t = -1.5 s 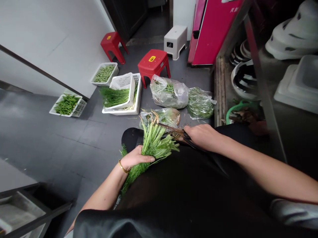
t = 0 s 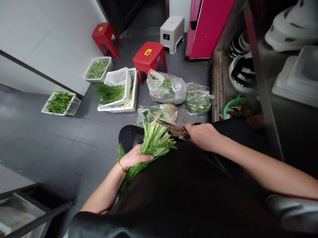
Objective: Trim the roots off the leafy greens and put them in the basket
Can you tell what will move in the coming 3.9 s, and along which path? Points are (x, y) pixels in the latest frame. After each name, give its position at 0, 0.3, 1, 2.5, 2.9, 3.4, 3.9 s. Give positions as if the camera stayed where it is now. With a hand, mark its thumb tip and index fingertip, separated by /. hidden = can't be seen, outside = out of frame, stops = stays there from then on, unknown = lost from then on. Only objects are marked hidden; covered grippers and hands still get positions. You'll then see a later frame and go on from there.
black-handled scissors: (181, 131) (179, 131) (178, 131) (187, 134) (182, 134) stops
left hand: (154, 158)/(157, 151) (153, 162)/(156, 156) (149, 165)/(156, 150) (153, 160)/(155, 156) stops
right hand: (184, 134)/(189, 130) (182, 135)/(186, 132) (187, 136)/(189, 130) (186, 138)/(191, 133) (192, 137)/(193, 132) (192, 136)/(191, 132) (187, 140)/(190, 136)

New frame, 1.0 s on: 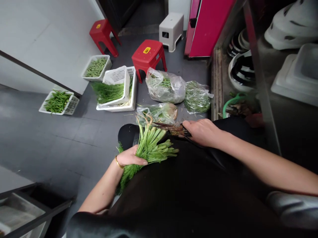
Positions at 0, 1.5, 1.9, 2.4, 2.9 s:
bunch of feathery leafy greens: (144, 153) (148, 150) stops
black-handled scissors: (178, 130) (187, 132) (182, 132) stops
left hand: (148, 164)/(156, 149) (153, 159)/(155, 155) stops
right hand: (187, 134)/(188, 129) (186, 136)/(191, 131) (192, 136)/(192, 131) (191, 135)/(191, 130) (187, 138)/(190, 135)

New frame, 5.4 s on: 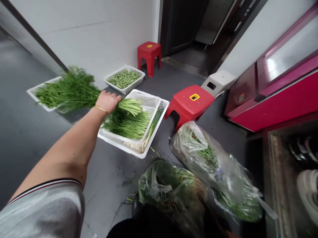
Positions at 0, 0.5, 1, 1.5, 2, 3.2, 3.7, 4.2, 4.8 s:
bunch of feathery leafy greens: (94, 98) (130, 109) (132, 110) hidden hidden hidden hidden hidden hidden
black-handled scissors: hidden hidden hidden (206, 234) (229, 222) (238, 221) outside outside outside
bunch of feathery leafy greens: hidden hidden hidden hidden (183, 190) (183, 190) (182, 182) stops
clear plastic bag of greens: (171, 192) (171, 192) (171, 192) (174, 184) (175, 184) (173, 187) (166, 181) stops
left hand: (117, 101)/(118, 102) (138, 118)/(141, 110) (140, 123)/(138, 118) (171, 205)/(171, 199) (164, 225)/(166, 227) (196, 183)/(194, 180) (191, 187)/(190, 168) (190, 188)/(190, 177) (188, 180)/(189, 174)

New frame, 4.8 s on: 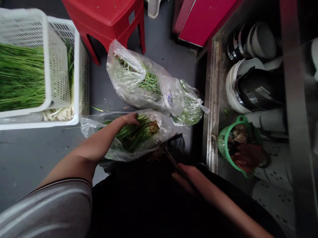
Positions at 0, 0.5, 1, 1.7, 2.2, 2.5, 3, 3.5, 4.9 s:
black-handled scissors: (176, 165) (146, 143) (138, 137) (143, 134) (135, 133) hidden hidden hidden hidden
bunch of feathery leafy greens: (134, 130) (127, 128) (128, 126) (125, 123) (122, 126) (110, 124) (92, 166) hidden hidden
clear plastic bag of greens: (129, 136) (129, 136) (129, 136) (129, 136) (129, 136) (132, 135) (139, 132) hidden hidden
left hand: (139, 125)/(141, 119) (129, 126)/(133, 123) (133, 125)/(134, 113) (130, 122)/(131, 116) (130, 126)/(131, 117) (119, 119)/(120, 111) unknown
right hand: (173, 176)/(178, 180) (140, 142)/(140, 146) (130, 140)/(133, 142) (134, 134)/(135, 136) (127, 135)/(130, 135) unknown

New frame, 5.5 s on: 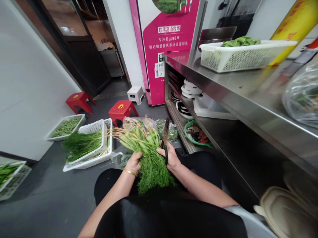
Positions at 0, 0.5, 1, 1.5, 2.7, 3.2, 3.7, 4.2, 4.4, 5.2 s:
black-handled scissors: (165, 141) (150, 161) (160, 146) (161, 144) hidden (150, 139) (150, 146) (162, 145) (163, 140) (168, 145)
bunch of feathery leafy greens: (148, 154) (140, 158) (142, 162) (145, 161) (148, 162) (146, 144) (144, 148) (136, 153) (136, 153) (139, 155)
left hand: (145, 152)/(146, 146) (145, 162)/(146, 148) (141, 160)/(144, 157) (141, 163)/(141, 159) (147, 154)/(149, 150) (145, 130)/(144, 129) (150, 139)/(147, 136) (137, 142)/(137, 141) (138, 145)/(136, 139) (144, 149)/(142, 143)
right hand: (157, 149)/(159, 144) (153, 164)/(151, 160) (151, 155)/(155, 152) (153, 147)/(157, 146) unknown

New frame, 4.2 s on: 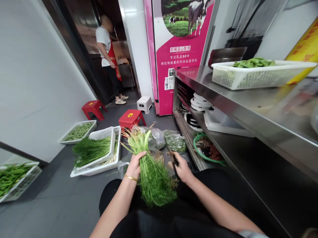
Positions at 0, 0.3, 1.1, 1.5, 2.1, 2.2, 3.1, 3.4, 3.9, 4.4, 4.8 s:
black-handled scissors: (173, 159) (174, 153) (179, 158) (179, 170) (180, 172) (181, 175) (162, 161) (161, 168) (182, 165) stops
bunch of feathery leafy greens: (147, 164) (147, 164) (149, 166) (154, 171) stops
left hand: (148, 153)/(148, 152) (150, 156)/(148, 149) (155, 161)/(153, 154) (161, 164)/(158, 160) (163, 165)/(161, 162) (164, 165)/(162, 161) (164, 169)/(164, 162) (159, 165)/(158, 161) (162, 166)/(160, 166) (162, 166)/(158, 162) (162, 166)/(159, 160)
right hand: (167, 161)/(168, 157) (172, 157)/(177, 159) (175, 161)/(181, 161) (175, 175)/(182, 173) (176, 177)/(182, 179) (178, 178)/(182, 182) (163, 168)/(163, 165) (166, 177)/(166, 171) (179, 168)/(185, 167) stops

